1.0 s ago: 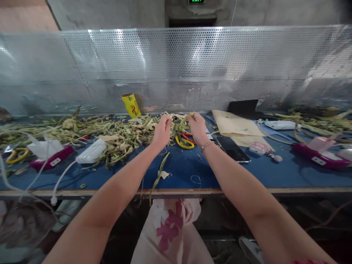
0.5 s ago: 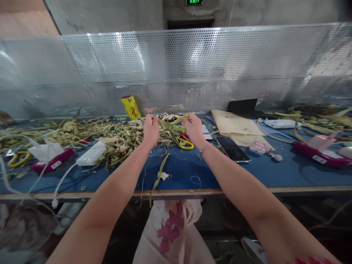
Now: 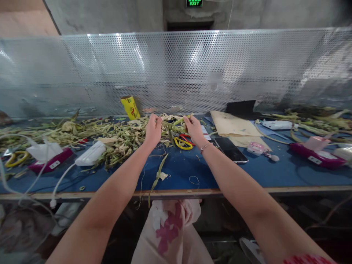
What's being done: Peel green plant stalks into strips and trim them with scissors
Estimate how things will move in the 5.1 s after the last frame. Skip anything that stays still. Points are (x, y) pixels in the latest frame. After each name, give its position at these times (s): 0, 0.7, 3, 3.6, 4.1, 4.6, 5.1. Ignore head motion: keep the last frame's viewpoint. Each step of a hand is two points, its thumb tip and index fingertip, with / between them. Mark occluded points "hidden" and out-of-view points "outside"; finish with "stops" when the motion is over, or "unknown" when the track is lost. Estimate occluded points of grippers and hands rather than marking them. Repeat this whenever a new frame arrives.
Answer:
green plant stalk: (178, 123) (177, 124) (175, 123) (173, 122) (171, 123) (174, 123) (174, 123)
left hand: (162, 117)/(160, 122) (168, 118)/(166, 126) (166, 121)/(165, 128) (167, 119)/(166, 124) (161, 118)/(161, 124) (168, 120)/(167, 125) (161, 116)/(162, 123)
right hand: (183, 115)/(186, 123) (177, 120)/(179, 123) unknown

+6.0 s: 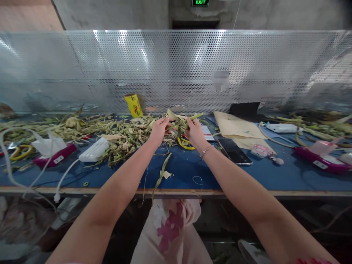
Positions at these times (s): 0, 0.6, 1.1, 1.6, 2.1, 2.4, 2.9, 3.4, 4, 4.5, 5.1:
green plant stalk: (180, 120) (181, 120) (188, 127) (177, 120) (174, 122) (174, 122) (177, 118) (175, 123) (178, 123) (174, 126) (175, 127)
left hand: (169, 116)/(172, 122) (178, 122)/(179, 122) (178, 123)/(174, 125) (172, 119)/(169, 122) (170, 117)/(170, 116) (170, 117)/(171, 119) (175, 121)/(172, 125) (175, 123)/(168, 127) (180, 128)/(177, 128) (174, 124)/(172, 126) (181, 130)/(177, 129)

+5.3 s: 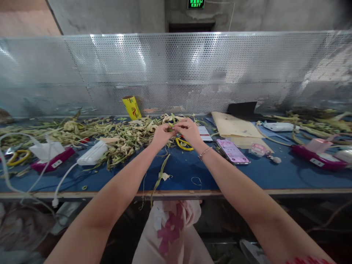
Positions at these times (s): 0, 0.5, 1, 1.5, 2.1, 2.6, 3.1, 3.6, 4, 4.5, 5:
green plant stalk: (172, 125) (174, 123) (178, 125) (175, 129) (174, 129) (175, 128) (175, 128) (178, 128) (179, 131) (179, 129) (176, 129)
left hand: (179, 132)/(175, 132) (174, 124)/(172, 128) (178, 129)/(174, 133) (179, 129)/(174, 132) (175, 130)/(172, 133) (173, 129)/(170, 125) (177, 128)/(174, 128) (177, 128)/(170, 131) (180, 129)/(172, 132) (176, 124)/(170, 129) (173, 122)/(170, 127)
right hand: (174, 127)/(174, 126) (173, 127)/(178, 123) (182, 117)/(178, 119) (174, 125)/(174, 129) (175, 128)/(177, 128) (177, 126)/(177, 126) (177, 125)/(175, 124) (182, 119)/(180, 123) (181, 121)/(186, 130) (183, 117)/(185, 126) (182, 120)/(182, 127)

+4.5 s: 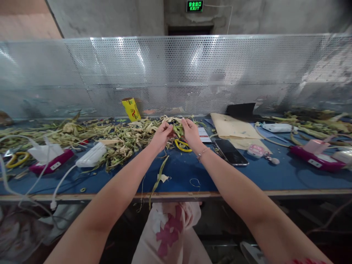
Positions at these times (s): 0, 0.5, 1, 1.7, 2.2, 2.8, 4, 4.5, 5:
green plant stalk: (177, 131) (175, 131) (171, 132) (173, 130) (177, 130) (175, 132) (170, 130) (168, 130) (171, 129)
left hand: (174, 126)/(169, 130) (171, 123)/(169, 129) (165, 124)/(165, 130) (169, 123)/(165, 128) (172, 126)/(168, 129) (168, 121)/(167, 129) (164, 126)/(165, 132) (162, 124)/(161, 130) (164, 124)/(162, 129)
right hand: (182, 119)/(183, 128) (181, 122)/(180, 128) (175, 125)/(173, 131) (182, 119)/(181, 126) (186, 119)/(185, 125) (180, 121)/(183, 129) (172, 128)/(177, 134) (170, 128)/(177, 133) (175, 124)/(180, 129)

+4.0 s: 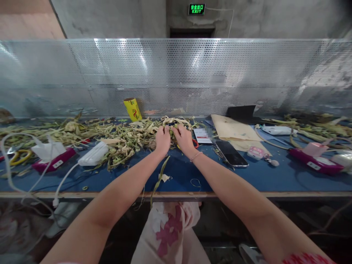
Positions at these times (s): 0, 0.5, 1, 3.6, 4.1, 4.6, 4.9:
green plant stalk: (172, 131) (170, 130) (172, 129) (175, 126) (180, 132) (178, 133) (175, 131)
left hand: (166, 126)/(166, 133) (164, 124)/(163, 130) (166, 125)/(164, 130) (170, 123)/(165, 129) (177, 129)/(174, 129) (176, 129)/(175, 130) (173, 130)/(171, 130)
right hand: (173, 128)/(179, 134) (172, 128)/(178, 133) (177, 124)/(181, 130) (183, 124)/(183, 127) (180, 124)/(181, 128) (182, 121)/(181, 124) (182, 118)/(180, 120)

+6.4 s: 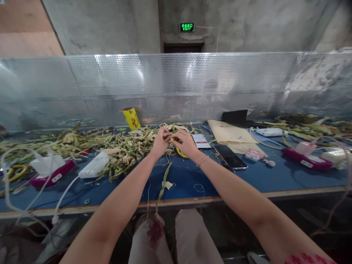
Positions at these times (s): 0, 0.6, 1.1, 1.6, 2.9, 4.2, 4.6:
left hand: (174, 138)/(169, 133) (179, 141)/(177, 138) (177, 138)/(172, 140) (178, 142)/(174, 143) (173, 134)/(170, 136) (176, 137)/(175, 132) (175, 137)/(174, 135)
right hand: (171, 141)/(169, 140) (176, 134)/(176, 136) (177, 134)/(178, 135) (178, 134)/(174, 132) (181, 130)/(178, 126) (178, 134)/(175, 135) (177, 137)/(177, 141)

